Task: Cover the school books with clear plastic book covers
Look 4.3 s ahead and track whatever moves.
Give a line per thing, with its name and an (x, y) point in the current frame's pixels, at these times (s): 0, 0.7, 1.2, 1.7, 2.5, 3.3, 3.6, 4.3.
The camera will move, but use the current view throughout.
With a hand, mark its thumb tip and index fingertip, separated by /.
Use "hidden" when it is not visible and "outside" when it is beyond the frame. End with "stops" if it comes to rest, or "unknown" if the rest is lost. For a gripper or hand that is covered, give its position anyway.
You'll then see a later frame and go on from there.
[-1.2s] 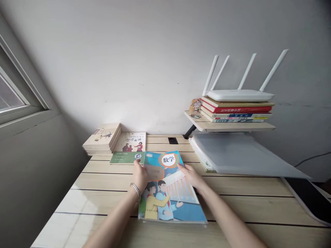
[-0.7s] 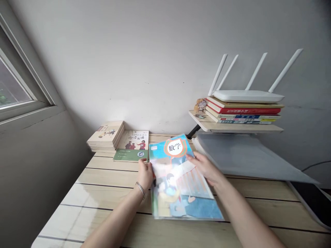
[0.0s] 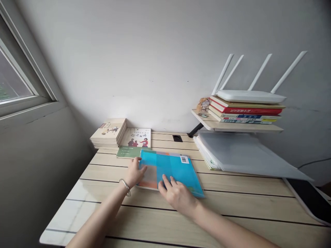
blue math textbook: (167, 172) (168, 172) (169, 173) (168, 174) (170, 173) (172, 179) (173, 185) (170, 185)
clear plastic book cover: (165, 172) (167, 169) (169, 163) (166, 153) (161, 146) (167, 153) (169, 150) (168, 149)
left hand: (146, 165)/(142, 159) (150, 187)/(155, 176) (144, 161)/(143, 165) (144, 152)/(142, 155) (136, 160)/(132, 156) (143, 172)/(141, 173) (139, 177)/(136, 178) (146, 147)/(141, 143)
right hand: (164, 190)/(160, 184) (179, 181)/(174, 180) (203, 184)/(196, 181) (198, 198)/(190, 184) (202, 160)/(200, 163) (204, 162)/(204, 163) (193, 155)/(193, 153) (165, 194)/(156, 183)

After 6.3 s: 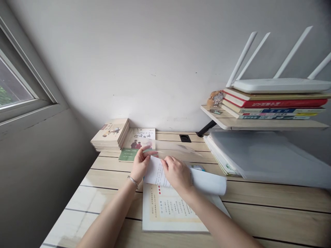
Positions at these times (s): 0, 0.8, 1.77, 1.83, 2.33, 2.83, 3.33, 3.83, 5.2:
left hand: (152, 155)/(150, 147) (153, 159)/(149, 155) (150, 159)/(144, 150) (150, 159)/(144, 150) (150, 160)/(144, 152) (151, 161)/(145, 151) (152, 160)/(144, 150) (151, 161)/(145, 150) (151, 162)/(144, 153)
right hand: (163, 160)/(166, 166) (164, 159)/(166, 162) (199, 158)/(203, 163) (199, 158)/(202, 162) (203, 164)/(205, 168) (201, 161)/(204, 164) (208, 160)/(205, 161) (206, 161)/(205, 157) (208, 161)/(209, 162)

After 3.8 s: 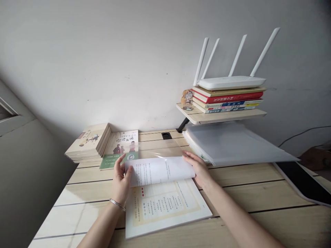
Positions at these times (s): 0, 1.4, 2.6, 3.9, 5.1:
left hand: (131, 166)/(125, 155) (132, 167)/(125, 159) (132, 167)/(126, 160) (131, 168)/(126, 159) (161, 139)/(161, 141)
right hand: (182, 157)/(182, 153) (183, 156)/(185, 158) (182, 159)/(184, 155) (182, 158)/(188, 159) (184, 156)/(185, 159)

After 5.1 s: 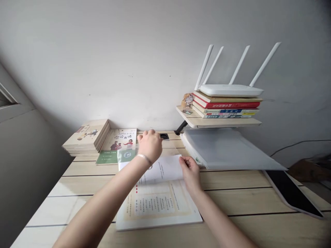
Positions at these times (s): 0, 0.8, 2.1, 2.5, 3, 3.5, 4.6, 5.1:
clear plastic book cover: (155, 152) (159, 151) (159, 152) (159, 152) (161, 152) (151, 151) (149, 150) (149, 151)
left hand: (159, 139)/(159, 141) (171, 142)/(168, 142) (174, 141)/(171, 141) (175, 140)/(171, 142) (172, 136)/(169, 134) (116, 163)/(118, 169) (118, 165)/(120, 168) (119, 166)/(120, 173)
right hand: (180, 157)/(181, 160) (180, 158)/(180, 161) (178, 157)/(179, 164) (178, 158)/(178, 160) (178, 158)/(181, 163) (179, 158)/(181, 162) (177, 159)/(179, 166) (175, 160)/(177, 167)

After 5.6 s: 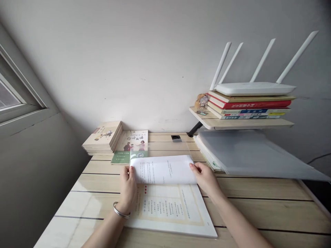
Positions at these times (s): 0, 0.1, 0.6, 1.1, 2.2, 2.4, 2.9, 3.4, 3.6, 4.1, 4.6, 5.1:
clear plastic book cover: (161, 152) (161, 152) (162, 157) (162, 152) (162, 151) (162, 152) (162, 152) (163, 153) (161, 152) (161, 153) (161, 158) (163, 157)
left hand: (132, 165)/(134, 173) (132, 165)/(134, 172) (134, 165)/(132, 175) (133, 163)/(132, 169) (135, 163)/(135, 165) (136, 165)/(134, 165) (134, 165)/(133, 173) (134, 164)/(132, 174) (133, 164)/(133, 173) (132, 164)/(133, 172) (133, 165)/(132, 174) (135, 165)/(132, 176)
right hand: (189, 164)/(194, 173) (189, 163)/(194, 172) (187, 166)/(193, 173) (190, 163)/(193, 170) (190, 163)/(192, 169) (190, 163)/(192, 169) (191, 163)/(193, 169) (190, 163)/(192, 167) (190, 163)/(193, 170) (190, 162)/(193, 170) (188, 164)/(191, 171) (195, 167)/(200, 177)

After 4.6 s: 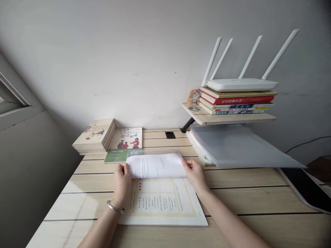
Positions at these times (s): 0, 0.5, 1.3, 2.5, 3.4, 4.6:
left hand: (127, 163)/(126, 172) (129, 163)/(126, 174) (131, 167)/(130, 173) (129, 166)/(128, 178) (129, 167)/(129, 176) (130, 165)/(122, 161)
right hand: (181, 159)/(184, 166) (187, 162)/(192, 171) (185, 163)/(190, 173) (184, 164)/(189, 174) (183, 164)/(190, 174) (186, 163)/(191, 165)

